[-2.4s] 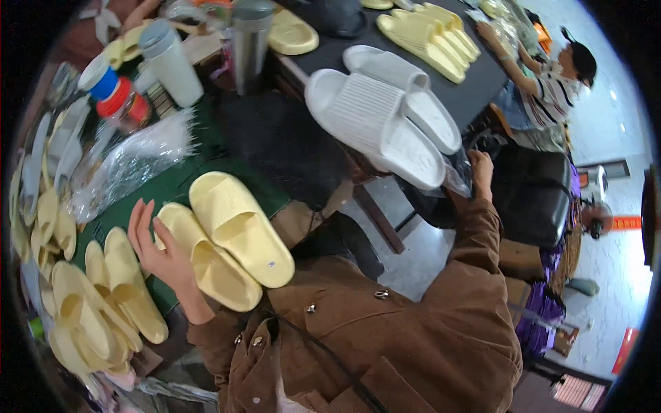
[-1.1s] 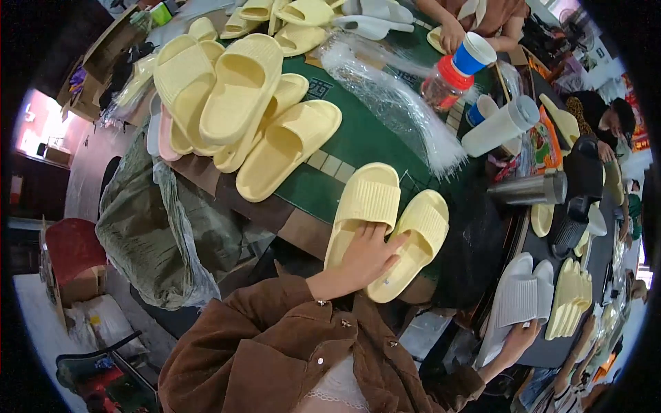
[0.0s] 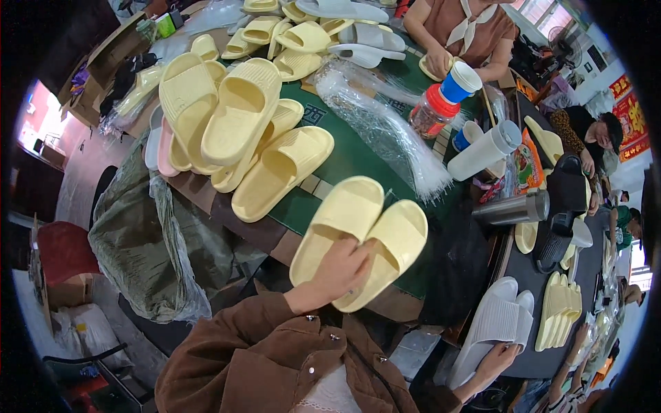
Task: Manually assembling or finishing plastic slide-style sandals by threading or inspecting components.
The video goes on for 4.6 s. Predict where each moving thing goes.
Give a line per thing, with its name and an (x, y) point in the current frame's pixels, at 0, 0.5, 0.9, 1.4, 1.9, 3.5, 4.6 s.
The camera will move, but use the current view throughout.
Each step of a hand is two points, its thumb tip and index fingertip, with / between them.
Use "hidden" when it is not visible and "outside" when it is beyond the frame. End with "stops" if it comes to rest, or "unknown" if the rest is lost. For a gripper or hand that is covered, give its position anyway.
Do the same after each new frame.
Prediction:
yellow slide sandal, left foot: (336, 229) (309, 212) (277, 170) (253, 140) (243, 139) (235, 165) (235, 165)
yellow slide sandal, right foot: (384, 254) (362, 231) (332, 184) (310, 158) (298, 156) (293, 176) (293, 176)
gray slide sandal, left foot: (485, 328) (442, 294) (363, 250) (366, 232) (353, 223) stops
gray slide sandal, right foot: (522, 320) (498, 286) (416, 236) (412, 240) (394, 250) stops
left hand: (366, 263)/(373, 242) (341, 249)/(341, 232) (320, 201)/(316, 191) (291, 158)/(291, 147) (275, 161)/(276, 149) (290, 228)/(298, 217) (338, 267)/(344, 257)
right hand: (507, 342)/(515, 339) (467, 314)/(481, 302) (397, 258)/(403, 250) (399, 245)/(399, 245) (383, 245)/(381, 241) (452, 282)/(441, 269) (409, 302)/(406, 296)

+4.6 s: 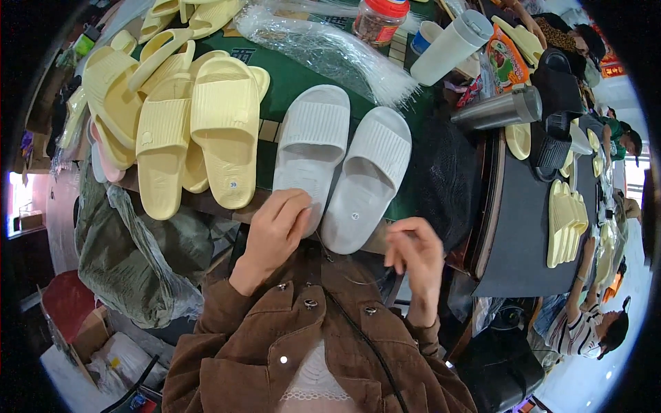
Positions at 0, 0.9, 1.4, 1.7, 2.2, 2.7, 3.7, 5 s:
gray slide sandal, left foot: (310, 153) (310, 153) (307, 159) (308, 172) stops
gray slide sandal, right foot: (368, 178) (370, 175) (364, 181) (363, 193) stops
left hand: (307, 212)/(308, 199) (349, 171)/(331, 156) (350, 176)/(330, 173) (348, 188)/(328, 185) (348, 188)/(329, 183) (349, 187)/(328, 185) (343, 217)/(323, 176) (349, 198)/(329, 173)
right hand: (397, 235)/(393, 228) (347, 176)/(351, 162) (365, 195)/(365, 171) (387, 136)/(380, 128) (359, 125)/(364, 122) (412, 139)/(408, 135) (350, 249)/(359, 216) (401, 148)/(409, 149)

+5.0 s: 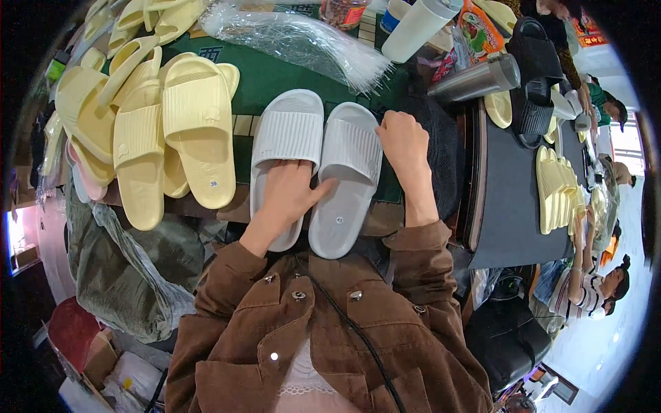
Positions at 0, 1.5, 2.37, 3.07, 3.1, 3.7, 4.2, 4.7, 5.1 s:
gray slide sandal, left foot: (286, 163) (277, 169) (286, 183) stops
thin clear plastic tie: hidden (327, 82) (311, 89) (317, 98) stops
left hand: (331, 184)/(308, 161) (293, 190)/(291, 176) (304, 94)/(308, 94) (311, 98)/(311, 97) (312, 99)/(312, 98) stops
right hand: (379, 128)/(387, 128) (328, 82)/(325, 82) (319, 95)/(316, 91) (322, 101)/(322, 95) stops

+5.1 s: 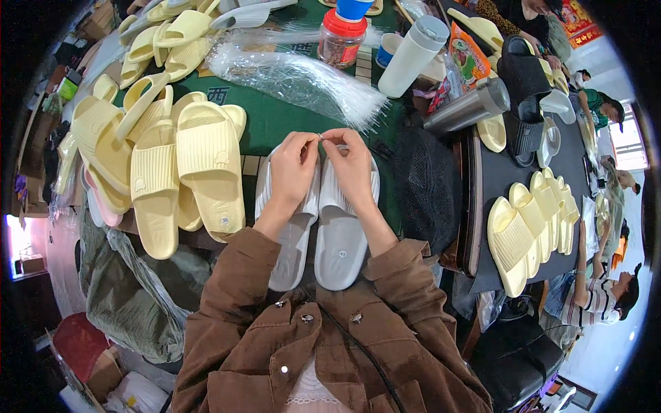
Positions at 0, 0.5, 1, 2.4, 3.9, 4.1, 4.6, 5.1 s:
yellow slide sandal, left foot: (509, 245) (509, 245) (509, 245) (500, 243) (490, 242) stops
yellow slide sandal, right foot: (527, 224) (527, 224) (527, 224) (523, 224) (512, 238) stops
left hand: (315, 143)/(317, 138) (307, 142)/(312, 126) (307, 140)/(312, 130) (298, 160)/(310, 144) (301, 232)/(312, 213) (299, 232)/(311, 212) (299, 232)/(313, 213) (295, 227)/(310, 207)
right hand: (327, 143)/(328, 137) (321, 144)/(320, 136) (321, 141)/(321, 136) (517, 250)/(528, 239) (534, 191)/(530, 188) (548, 185)/(543, 181) (580, 270)/(578, 263) (511, 309)/(509, 306)

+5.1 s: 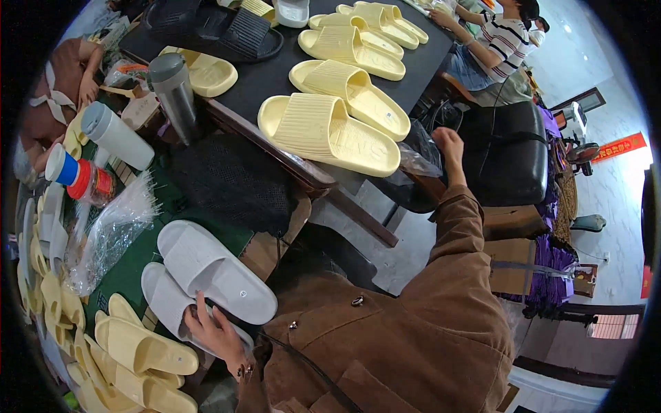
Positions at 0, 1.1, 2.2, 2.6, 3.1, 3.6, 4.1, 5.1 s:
gray slide sandal, left foot: (186, 310) (186, 310) (187, 314) (190, 304) (189, 307) (147, 329) outside (114, 412)
gray slide sandal, right foot: (215, 271) (215, 271) (216, 266) (214, 259) (212, 263) (177, 282) (96, 395) (104, 403)
yellow slide sandal, left foot: (326, 132) (326, 132) (334, 115) (337, 113) (337, 114) (330, 111) (327, 113) (345, 106)
yellow slide sandal, right foot: (349, 96) (349, 96) (344, 71) (343, 66) (343, 67) (335, 64) (332, 66) (349, 63)
left hand: (213, 312)/(198, 294) (215, 310)/(202, 294) (225, 290)/(205, 279) (222, 279)/(206, 267) (223, 275)/(205, 271) (195, 317)/(177, 317) outside outside
right hand: (441, 129)/(437, 128) (434, 134)/(430, 131) (358, 95)/(353, 76) (367, 93)/(364, 78) (360, 89)/(363, 71) (349, 91)/(355, 70) (348, 94)/(354, 72) (364, 88)/(366, 72)

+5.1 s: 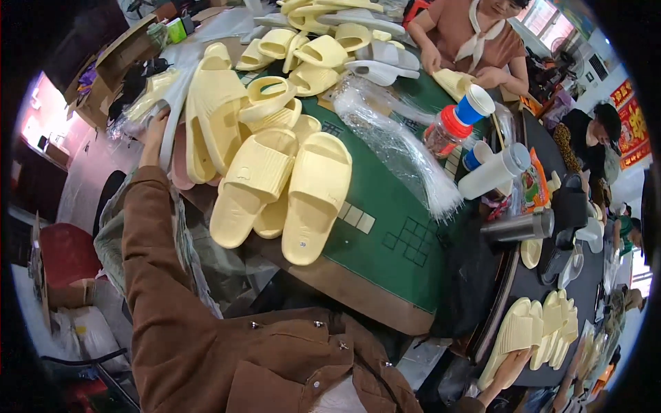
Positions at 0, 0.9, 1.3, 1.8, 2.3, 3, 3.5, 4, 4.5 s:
gray slide sandal, left foot: (171, 98) (184, 94) (166, 119) hidden hidden hidden hidden hidden hidden
gray slide sandal, right foot: (184, 88) (193, 84) (173, 108) hidden hidden hidden hidden hidden hidden
yellow slide sandal, left foot: (509, 339) (509, 340) (514, 327) (505, 331) (483, 332) (482, 333) (499, 342) (434, 290) (360, 271)
yellow slide sandal, right foot: (535, 326) (535, 331) (537, 314) (533, 318) (514, 328) (513, 327) (526, 336) (496, 278) (406, 275)
left hand: (163, 118)/(166, 110) (163, 112)/(166, 102) (152, 117)/(158, 111) (152, 120)/(161, 107) (355, 266)/(366, 268) (350, 271)/(362, 271) (353, 276)/(367, 271) (346, 266)/(351, 244) (355, 269)/(359, 244)
right hand: (521, 345)/(530, 340) (520, 346)/(530, 342) (523, 340)/(536, 336) (518, 345)/(527, 339) (507, 344)/(519, 333) (506, 339)/(519, 324) (511, 343)/(522, 335) (458, 301)/(473, 283) (386, 273)/(401, 272)

